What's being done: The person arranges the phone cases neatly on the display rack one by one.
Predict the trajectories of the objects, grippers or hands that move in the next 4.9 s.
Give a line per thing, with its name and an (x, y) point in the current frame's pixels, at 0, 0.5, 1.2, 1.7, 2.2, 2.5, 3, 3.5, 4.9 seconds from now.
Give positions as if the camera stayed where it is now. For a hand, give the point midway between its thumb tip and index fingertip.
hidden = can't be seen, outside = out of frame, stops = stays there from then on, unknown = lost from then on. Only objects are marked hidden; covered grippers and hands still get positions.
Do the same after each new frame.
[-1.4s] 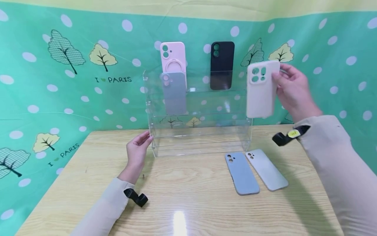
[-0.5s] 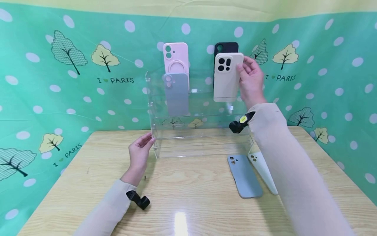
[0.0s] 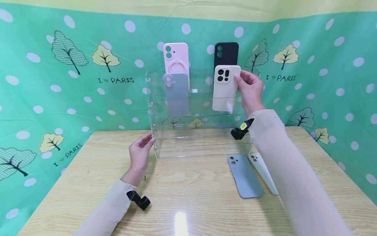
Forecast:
white phone case with small camera cutout: (264, 173) (264, 173) (264, 173) (264, 173) (264, 173) (264, 173) (270, 177) (270, 177) (258, 142)
right hand: (235, 71) (234, 77) (244, 95) (258, 136) (259, 157) (258, 158) (257, 160) (260, 154) (261, 113)

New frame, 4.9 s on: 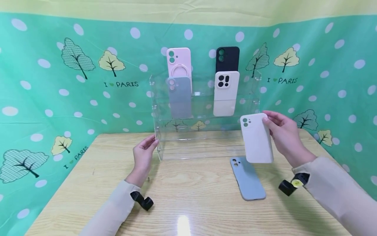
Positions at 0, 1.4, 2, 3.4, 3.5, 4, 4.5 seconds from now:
white phone case with small camera cutout: (257, 138) (190, 102) (184, 111) (178, 121) stops
right hand: (262, 114) (197, 82) (189, 92) (184, 105) (185, 105) (186, 107) (195, 109)

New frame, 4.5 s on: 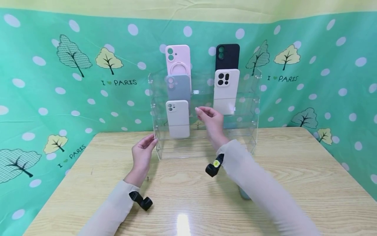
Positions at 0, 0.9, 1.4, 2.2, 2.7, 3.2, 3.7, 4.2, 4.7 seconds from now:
light blue phone case: (243, 193) (243, 193) (243, 193) (249, 176) (249, 176) (248, 180) (248, 180) (248, 185) (247, 168)
right hand: (194, 108) (226, 139) (244, 154) (243, 163) (241, 164) (239, 165) (241, 161) (238, 160) (239, 143)

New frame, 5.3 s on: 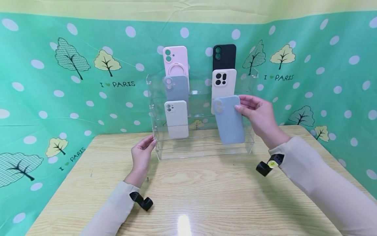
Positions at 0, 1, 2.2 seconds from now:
light blue phone case: (229, 119) (224, 111) (223, 116)
right hand: (235, 102) (230, 95) (231, 103)

